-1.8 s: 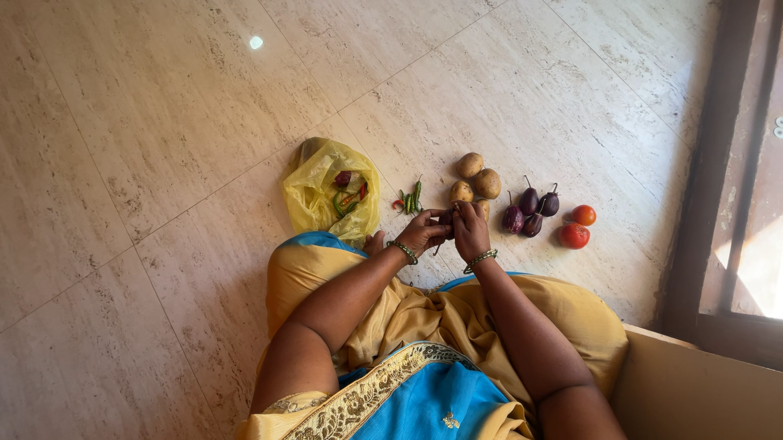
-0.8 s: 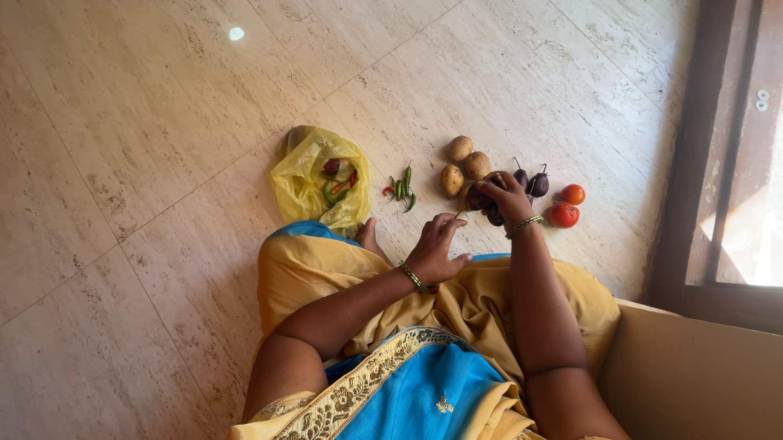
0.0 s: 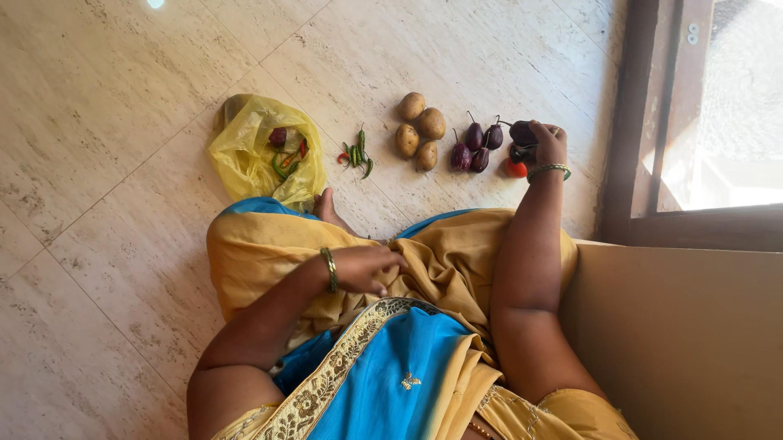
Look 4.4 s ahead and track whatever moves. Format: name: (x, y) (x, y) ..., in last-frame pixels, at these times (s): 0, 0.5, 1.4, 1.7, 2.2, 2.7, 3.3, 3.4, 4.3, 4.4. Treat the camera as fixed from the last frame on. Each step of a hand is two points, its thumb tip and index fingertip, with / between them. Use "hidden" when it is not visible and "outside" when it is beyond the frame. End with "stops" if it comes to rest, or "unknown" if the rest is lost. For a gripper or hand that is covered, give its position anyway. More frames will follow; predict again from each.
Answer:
dark purple eggplant: (522, 133) (487, 118) (477, 115) (473, 114) (469, 118) stops
reddish-purple striped eggplant: (278, 137) (278, 137) hidden hidden hidden hidden (229, 128) (239, 131) (259, 128) (262, 127)
left hand: (385, 295)/(404, 266) (276, 160)/(267, 160) (291, 151)/(259, 142) (291, 150)/(276, 134) (294, 151)/(271, 145) (285, 160)/(263, 157) (247, 134)/(210, 134) (257, 140)/(223, 139) (295, 153)/(274, 146) (293, 151)/(273, 144)
right hand: (535, 122)/(540, 126) (478, 122)/(494, 106) (479, 122)/(479, 107) (473, 131)/(471, 111) (473, 126)/(468, 113) (483, 116)/(477, 98) stops

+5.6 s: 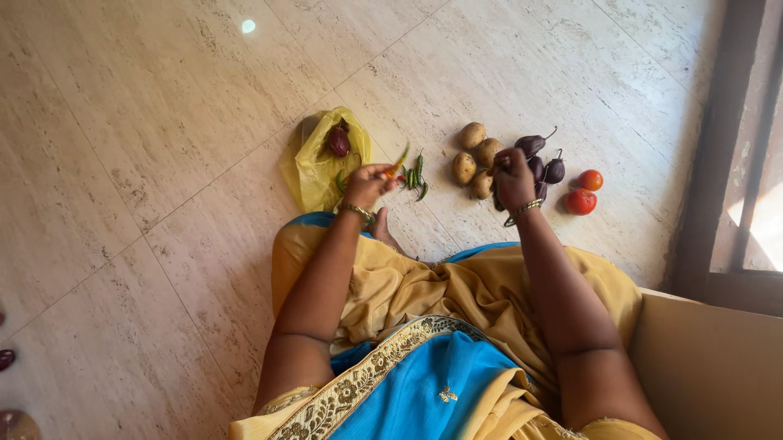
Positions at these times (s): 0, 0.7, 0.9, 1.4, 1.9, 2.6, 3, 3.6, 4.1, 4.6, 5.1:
small dark peeler: (499, 181) (485, 198) (481, 203) (482, 200) (485, 201) (493, 191) (474, 193) (452, 206) (461, 190) (461, 189) (451, 199)
orange-yellow chili pepper: (396, 165) (464, 203) (465, 204) (466, 209) (468, 209) (470, 204) (454, 196) (457, 193) (452, 197) (455, 201) (457, 194)
left hand: (391, 177)/(394, 164) (454, 216)/(457, 214) (454, 219)/(459, 216) (455, 215)/(461, 216) (455, 219)/(460, 219) (456, 221)/(461, 218) (448, 212)/(451, 204) stops
right hand: (495, 166)/(497, 153) (459, 202)/(464, 197) (464, 198)/(467, 193) (468, 197)/(470, 189) (473, 193)/(476, 185) (483, 183)/(488, 175) (471, 200)/(477, 186) (455, 209)/(453, 197) (461, 195)/(458, 183) (466, 195)/(461, 181) (457, 206)/(453, 192)

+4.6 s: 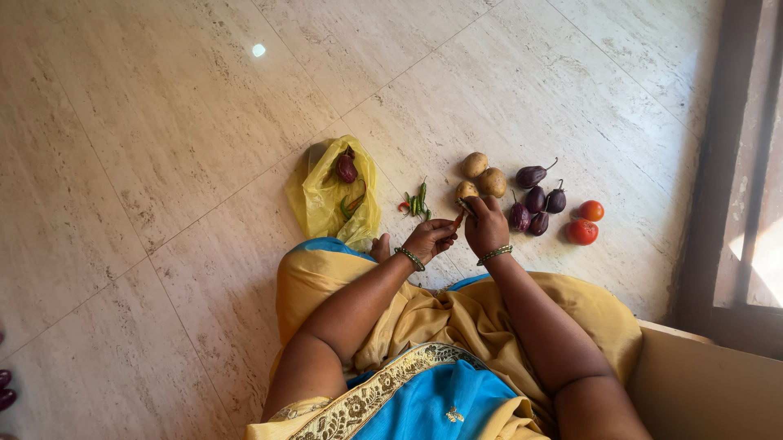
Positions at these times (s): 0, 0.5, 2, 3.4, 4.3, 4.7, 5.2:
small dark peeler: (466, 208) (457, 217) (489, 200) (452, 218) (451, 219) (468, 206) (451, 218)
left hand: (452, 227)/(456, 225) (451, 227)/(453, 225) (426, 338)/(440, 328) (447, 233)/(450, 230) (448, 225)/(448, 227) stops
right hand: (471, 214)/(466, 200) (462, 224)/(458, 210) (480, 203)/(483, 197) (452, 221)/(452, 211) (457, 226)/(452, 209) (472, 213)/(469, 197) (458, 223)/(452, 208)

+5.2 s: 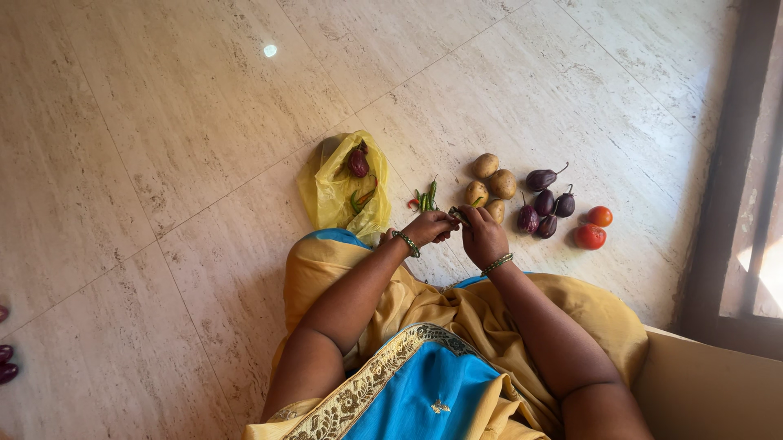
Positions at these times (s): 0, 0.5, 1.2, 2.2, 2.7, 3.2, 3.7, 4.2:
small dark peeler: (460, 218) (460, 216) (477, 204) (454, 219) (459, 215) (470, 207) (469, 207) (458, 213)
orange-yellow chili pepper: (469, 208) (465, 209) (461, 214) (465, 209) (463, 207) (459, 218) stops
right hand: (466, 224)/(461, 208) (465, 222)/(463, 208) (480, 212)/(484, 201) (460, 225)/(462, 213) (464, 222)/(465, 211) (474, 212)/(476, 201) (474, 214)/(475, 201) (466, 222)/(464, 207)

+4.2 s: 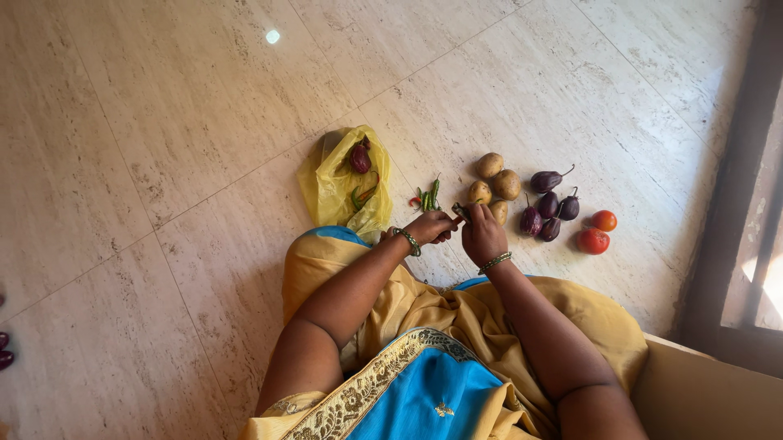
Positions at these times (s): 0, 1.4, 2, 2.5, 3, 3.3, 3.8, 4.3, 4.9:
small dark peeler: (461, 213) (476, 204) (473, 200) (459, 208) (460, 205) (496, 188) (490, 192) (487, 195) (484, 196)
orange-yellow chili pepper: (458, 221) (465, 214) (461, 212) (454, 216) (453, 215) (444, 200) (418, 190) (426, 197) (426, 197)
left hand: (455, 222)/(452, 229) (458, 227)/(455, 227) (455, 227)/(451, 221) (454, 228)/(449, 220) (453, 228)/(448, 221) (445, 215)/(439, 212) (423, 205)/(416, 203) (409, 192)/(405, 188) (376, 183)/(369, 181)
right hand: (469, 222)/(467, 206) (480, 214)/(478, 199) (480, 213)/(478, 196) (467, 218)/(462, 203) (469, 215)/(465, 201) (500, 198)/(498, 183) (495, 198)/(494, 187) (492, 203)/(489, 189) (489, 204)/(487, 191)

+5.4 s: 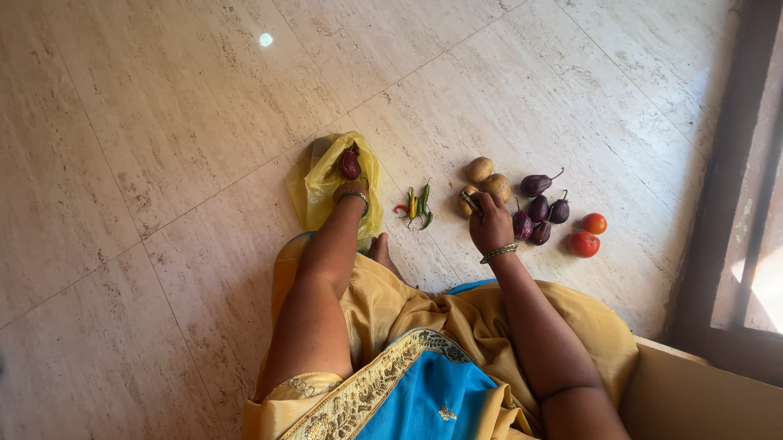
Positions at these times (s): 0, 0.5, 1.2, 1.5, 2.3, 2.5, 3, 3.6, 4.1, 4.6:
small dark peeler: (471, 202) (470, 201) (458, 219) (466, 213) (471, 208) (465, 212) (468, 210) (462, 214) stops
reddish-green chili pepper: hidden hidden (445, 219) (455, 220) (462, 217) (456, 219) (459, 218) (455, 220) stops
left hand: (362, 190)/(357, 190) (354, 179)/(350, 169) (452, 228)/(452, 217) (457, 232)/(459, 220) (458, 226)/(459, 219) stops
right hand: (476, 210)/(473, 196) (477, 209)/(474, 196) (459, 222)/(459, 211) (466, 218)/(466, 206) (474, 215)/(472, 202) (469, 219)/(467, 205) (472, 218)/(470, 204) (468, 221)/(463, 207) stops

